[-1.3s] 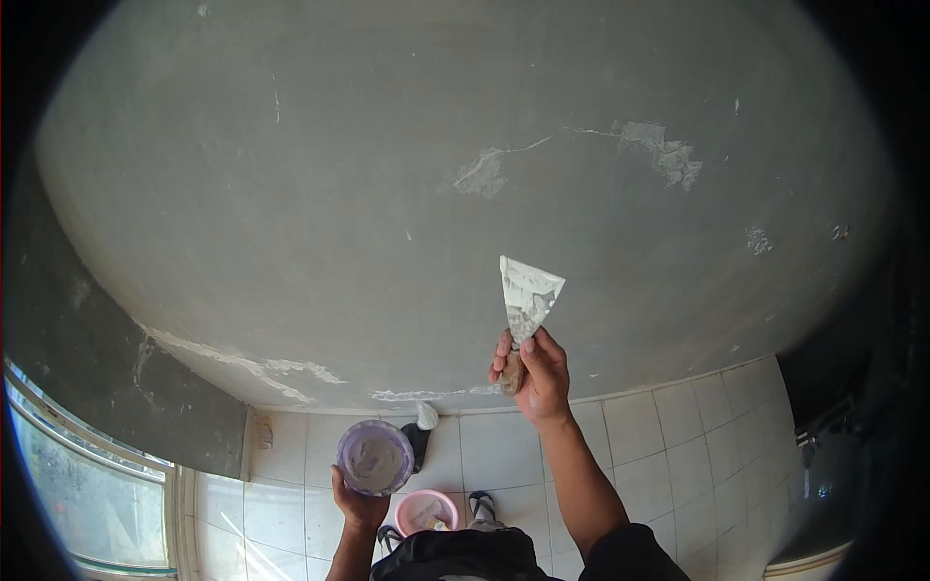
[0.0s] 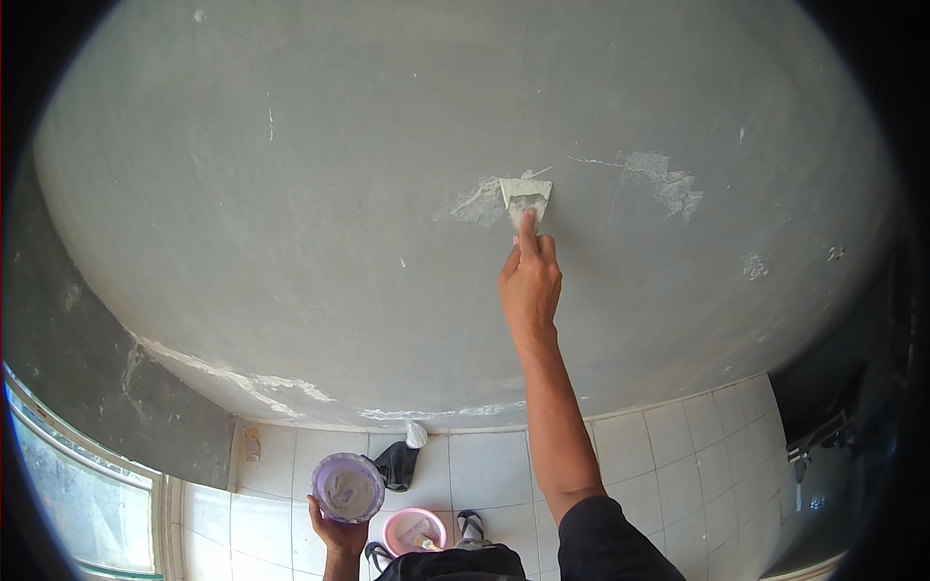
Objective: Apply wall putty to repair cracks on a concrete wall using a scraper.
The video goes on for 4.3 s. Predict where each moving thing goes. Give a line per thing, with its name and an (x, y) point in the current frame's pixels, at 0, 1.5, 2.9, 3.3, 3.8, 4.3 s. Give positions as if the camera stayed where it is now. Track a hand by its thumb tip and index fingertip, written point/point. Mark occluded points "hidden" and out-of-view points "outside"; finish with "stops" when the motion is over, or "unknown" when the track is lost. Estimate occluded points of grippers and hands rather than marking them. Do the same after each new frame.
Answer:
metal putty scraper: (527, 216) (496, 246) (501, 206) (510, 236) (526, 260) (573, 201)
right hand: (517, 244)/(527, 209) (492, 268)/(501, 236) (495, 234)/(516, 199) (504, 260)/(519, 229) (525, 278)/(549, 251) (572, 235)/(579, 198)

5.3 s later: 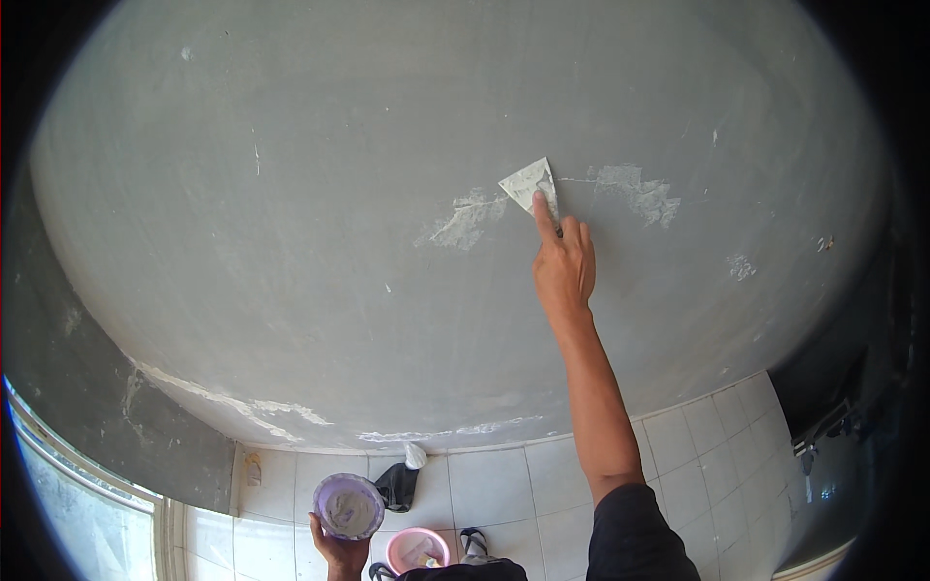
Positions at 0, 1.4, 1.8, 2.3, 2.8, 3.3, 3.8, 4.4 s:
metal putty scraper: (541, 202) (419, 473) (407, 485) (393, 530) (402, 516) (505, 342) (535, 209) (539, 217)
purple putty bowl: (349, 507) (367, 471) (366, 485) (369, 495) (377, 485) (373, 497) (358, 500) (357, 497)
left hand: (308, 515)/(337, 492) (319, 475)/(355, 455) (330, 502)/(344, 458) (340, 519)/(343, 464) (369, 510)/(355, 461) (325, 503)/(359, 479) (314, 509)/(343, 486) (313, 505)/(343, 482)
right hand: (553, 242)/(537, 198) (442, 480)/(424, 474) (429, 500)/(413, 482) (407, 537)/(394, 542) (424, 516)/(410, 528) (510, 366)/(489, 348) (531, 233)/(542, 206) (540, 247)/(549, 216)

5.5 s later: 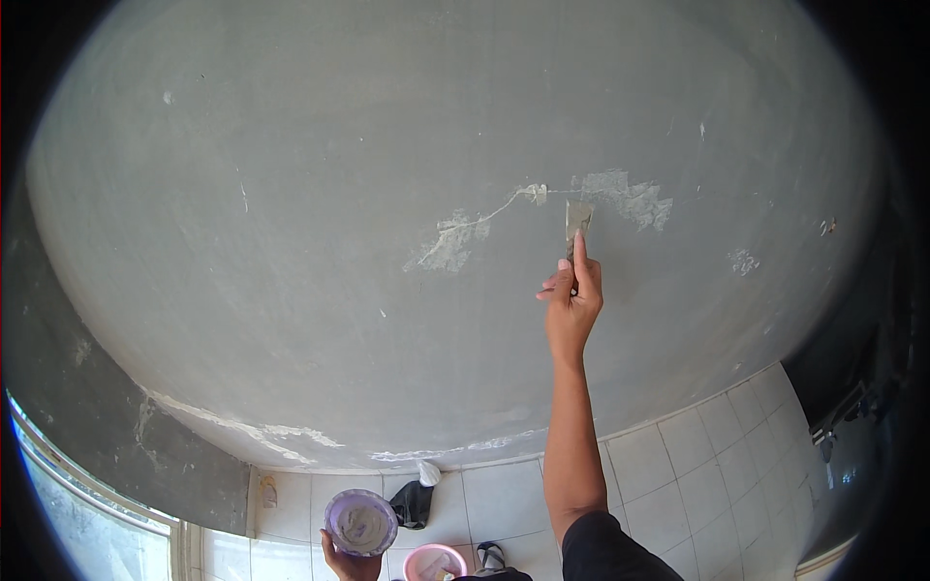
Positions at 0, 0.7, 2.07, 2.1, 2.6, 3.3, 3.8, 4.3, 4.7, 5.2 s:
metal putty scraper: (577, 238) (543, 225) (559, 224) (558, 217) (556, 222) (521, 219) (534, 225) (542, 219) (545, 211) (520, 231)
purple putty bowl: hidden (357, 517) (358, 521) (358, 522) (357, 521) (337, 525) (336, 521) (334, 518) (341, 520) (349, 523)
right hand: (564, 263)/(578, 233) (533, 259)/(541, 217) (558, 262)/(561, 219) (557, 256)/(560, 211) (556, 254)/(555, 215) (521, 246)/(526, 224) (532, 249)/(536, 225) (536, 243)/(539, 220) (535, 230)/(542, 204) (530, 261)/(517, 227)

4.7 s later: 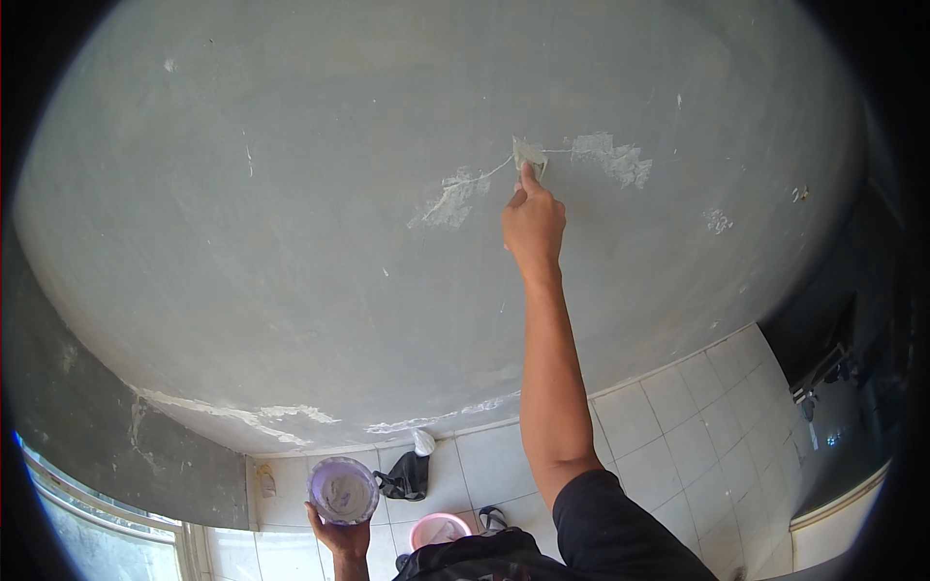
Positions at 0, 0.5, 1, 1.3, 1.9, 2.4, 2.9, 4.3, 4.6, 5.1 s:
metal putty scraper: (530, 171) (507, 190) (516, 227) (484, 176) (504, 181) (508, 180) (521, 186) (502, 362) (498, 351) (491, 303)
purple putty bowl: (351, 494) (360, 496) (369, 497) (363, 503) (351, 516) (355, 504) (354, 505) (349, 520) stops
right hand: (522, 188)/(527, 165) (517, 219)/(505, 186) (523, 250)/(511, 219) (507, 208)/(487, 176) (520, 210)/(501, 178) (527, 214)/(505, 180) (538, 216)/(518, 184) (499, 376)/(498, 358) (502, 349)/(498, 344) (503, 306)/(498, 312)

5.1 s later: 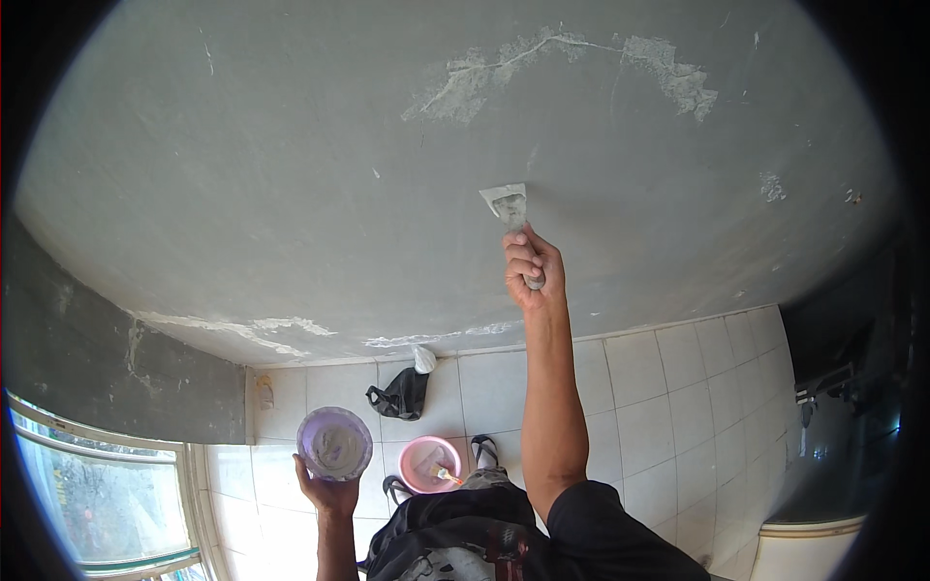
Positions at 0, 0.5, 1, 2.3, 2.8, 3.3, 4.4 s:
metal putty scraper: (513, 221) (553, 141) (554, 87) (552, 78) (553, 76) (572, 75) (534, 142)
right hand: (527, 227)/(520, 233) (549, 163)/(548, 128) (561, 117)/(546, 81) (579, 122)/(552, 77) (578, 125)/(556, 77) (580, 120)/(572, 71) (529, 160)/(532, 126)

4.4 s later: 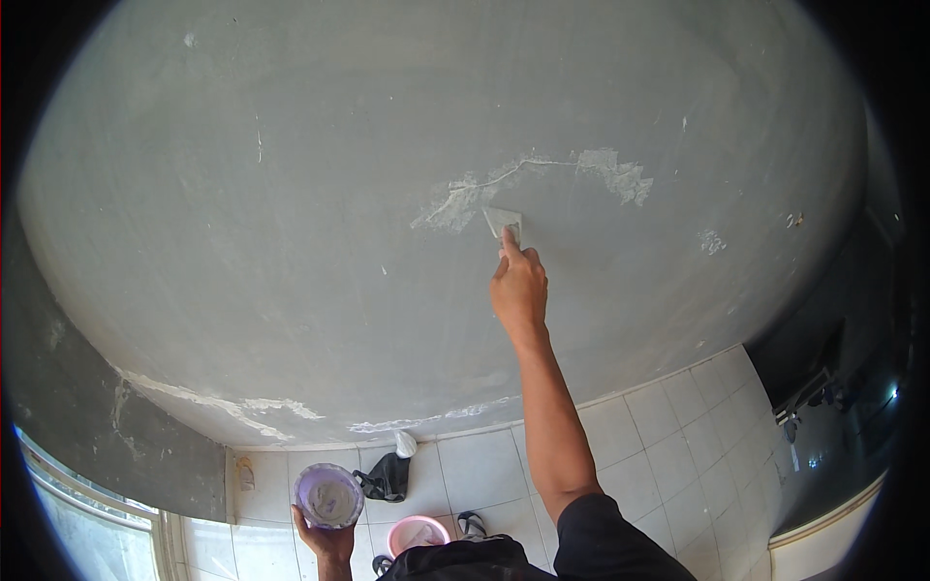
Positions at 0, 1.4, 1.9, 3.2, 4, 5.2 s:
metal putty scraper: (509, 240) (407, 430) (549, 259) (564, 183) (547, 208) (547, 187)
purple putty bowl: hidden (348, 476) (339, 501) hidden (340, 498) (337, 486)
right hand: (505, 255)/(507, 226) (428, 426)/(399, 422) (545, 274)/(545, 247) (559, 209)/(566, 177) (545, 229)/(547, 199) (538, 217)/(549, 185)

